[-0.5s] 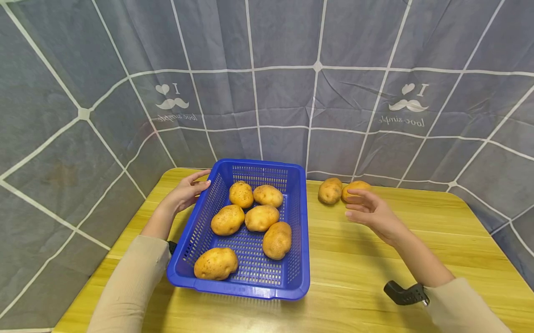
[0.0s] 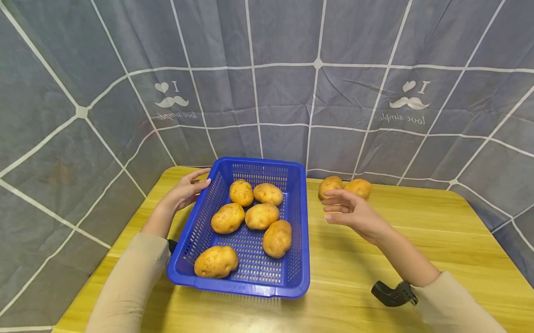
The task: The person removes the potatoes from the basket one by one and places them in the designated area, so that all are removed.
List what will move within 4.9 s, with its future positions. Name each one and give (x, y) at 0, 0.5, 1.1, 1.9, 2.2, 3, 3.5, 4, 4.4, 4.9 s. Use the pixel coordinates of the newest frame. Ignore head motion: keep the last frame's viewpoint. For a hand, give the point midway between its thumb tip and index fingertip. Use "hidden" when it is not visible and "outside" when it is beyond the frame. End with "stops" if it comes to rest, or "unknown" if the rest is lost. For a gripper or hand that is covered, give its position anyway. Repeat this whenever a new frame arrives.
large speckled yellow potato: (216, 262) (216, 262) (216, 262) (216, 262) (216, 262) (216, 261) (216, 262) (212, 260) (210, 255) (208, 243)
right hand: (322, 207) (295, 207) (249, 212) (209, 241) (208, 248) (210, 258) (209, 259) (207, 254) (204, 247) (205, 233)

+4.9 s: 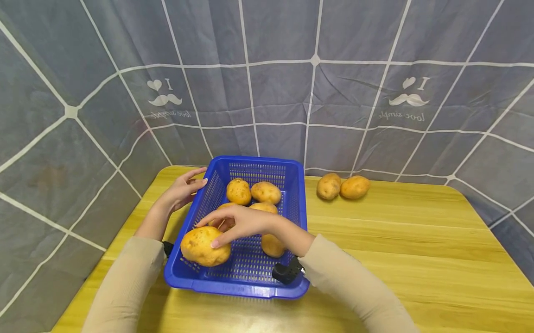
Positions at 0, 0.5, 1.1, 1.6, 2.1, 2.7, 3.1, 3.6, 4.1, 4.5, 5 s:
large speckled yellow potato: (206, 246) (212, 241) (227, 236) (244, 229) (259, 224) (280, 219) (292, 219) (304, 216) (317, 215) (324, 215) (334, 217)
right hand: (203, 237) (210, 232) (225, 225) (244, 219) (260, 214) (282, 210) (294, 209) (306, 208) (320, 207) (327, 206) (338, 209)

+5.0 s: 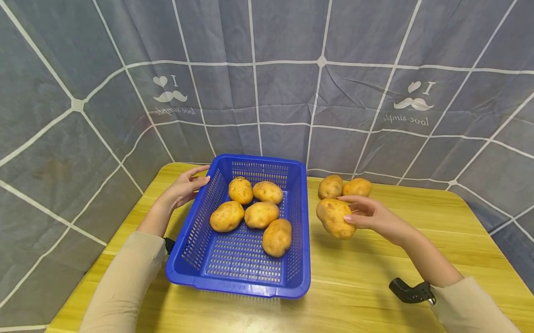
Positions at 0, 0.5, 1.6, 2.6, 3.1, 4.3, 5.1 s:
large speckled yellow potato: (336, 218) (346, 218) (368, 218) (381, 215) (385, 208) (382, 197) (380, 192)
right hand: (340, 210) (350, 210) (374, 210) (385, 207) (389, 202) (388, 191) (386, 189)

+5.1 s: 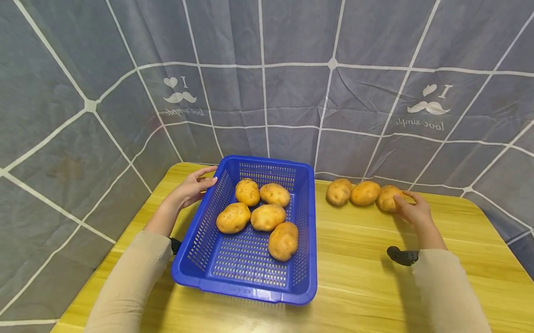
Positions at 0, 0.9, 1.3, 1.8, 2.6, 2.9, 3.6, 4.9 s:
smooth orange-brown potato: (284, 241) (284, 241) (284, 241) (284, 241) (284, 241) (284, 241) (283, 241) (272, 254)
right hand: (397, 194) (403, 187) (392, 183) (366, 183) (311, 192) (294, 201) (280, 232) (265, 243)

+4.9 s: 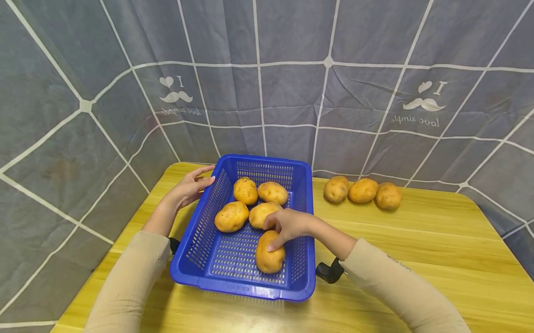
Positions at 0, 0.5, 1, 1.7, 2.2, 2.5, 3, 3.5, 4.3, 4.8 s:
smooth orange-brown potato: (270, 252) (269, 252) (266, 254) (263, 246) (267, 237) (270, 234) (281, 224) (293, 219) (313, 215) (326, 215)
right hand: (264, 242) (259, 245) (256, 247) (257, 235) (264, 225) (269, 220) (281, 212) (294, 207) (316, 204) (329, 205)

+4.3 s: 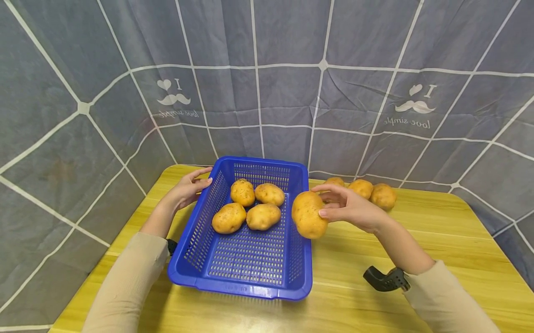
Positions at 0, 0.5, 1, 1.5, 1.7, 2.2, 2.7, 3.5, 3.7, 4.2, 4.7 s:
smooth orange-brown potato: (310, 215) (323, 215) (331, 217) (337, 220) (338, 221) (338, 223) (338, 222) (334, 217) stops
right hand: (313, 204) (325, 204) (334, 206) (341, 209) (343, 211) (343, 214) (342, 214) (340, 209) (340, 208) (339, 207) (347, 203)

